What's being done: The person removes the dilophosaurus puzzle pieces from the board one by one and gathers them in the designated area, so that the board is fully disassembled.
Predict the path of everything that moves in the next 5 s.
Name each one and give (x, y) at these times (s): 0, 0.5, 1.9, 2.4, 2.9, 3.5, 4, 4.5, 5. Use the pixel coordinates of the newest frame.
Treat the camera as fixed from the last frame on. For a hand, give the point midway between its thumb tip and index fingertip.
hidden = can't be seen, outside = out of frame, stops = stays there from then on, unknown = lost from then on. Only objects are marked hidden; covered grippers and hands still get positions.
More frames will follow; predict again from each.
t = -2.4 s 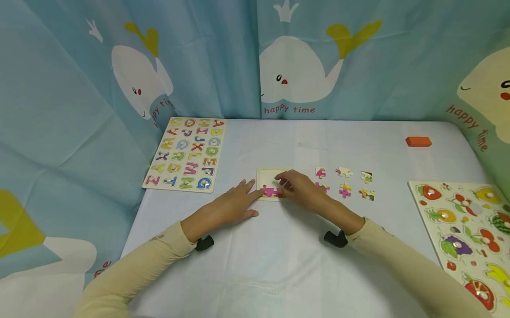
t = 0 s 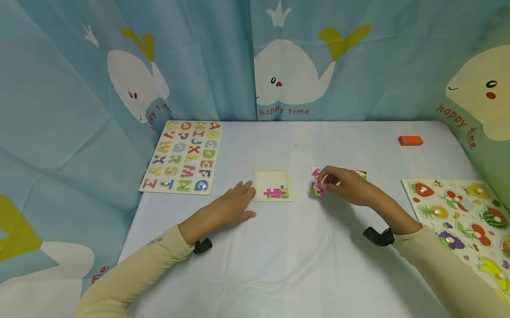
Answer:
pink and green jigsaw corner piece: (318, 188) (319, 201) stops
pink jigsaw edge piece: (273, 193) (273, 193) (273, 193) (271, 191) (270, 191) (281, 190) (337, 194) (340, 206) (339, 207)
right hand: (329, 187) (332, 198) (284, 192) (283, 193) (282, 193) (297, 187) (351, 194) (355, 206) (345, 199)

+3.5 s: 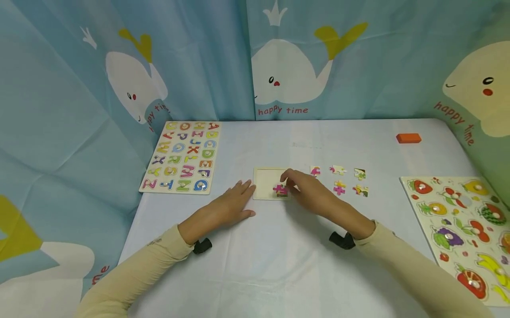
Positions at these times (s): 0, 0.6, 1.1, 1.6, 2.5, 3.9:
pink jigsaw edge piece: (280, 189) (336, 192) (339, 204) (338, 205) hidden hidden
right hand: (295, 186) (350, 192) (353, 204) (344, 197) (290, 188) (296, 187)

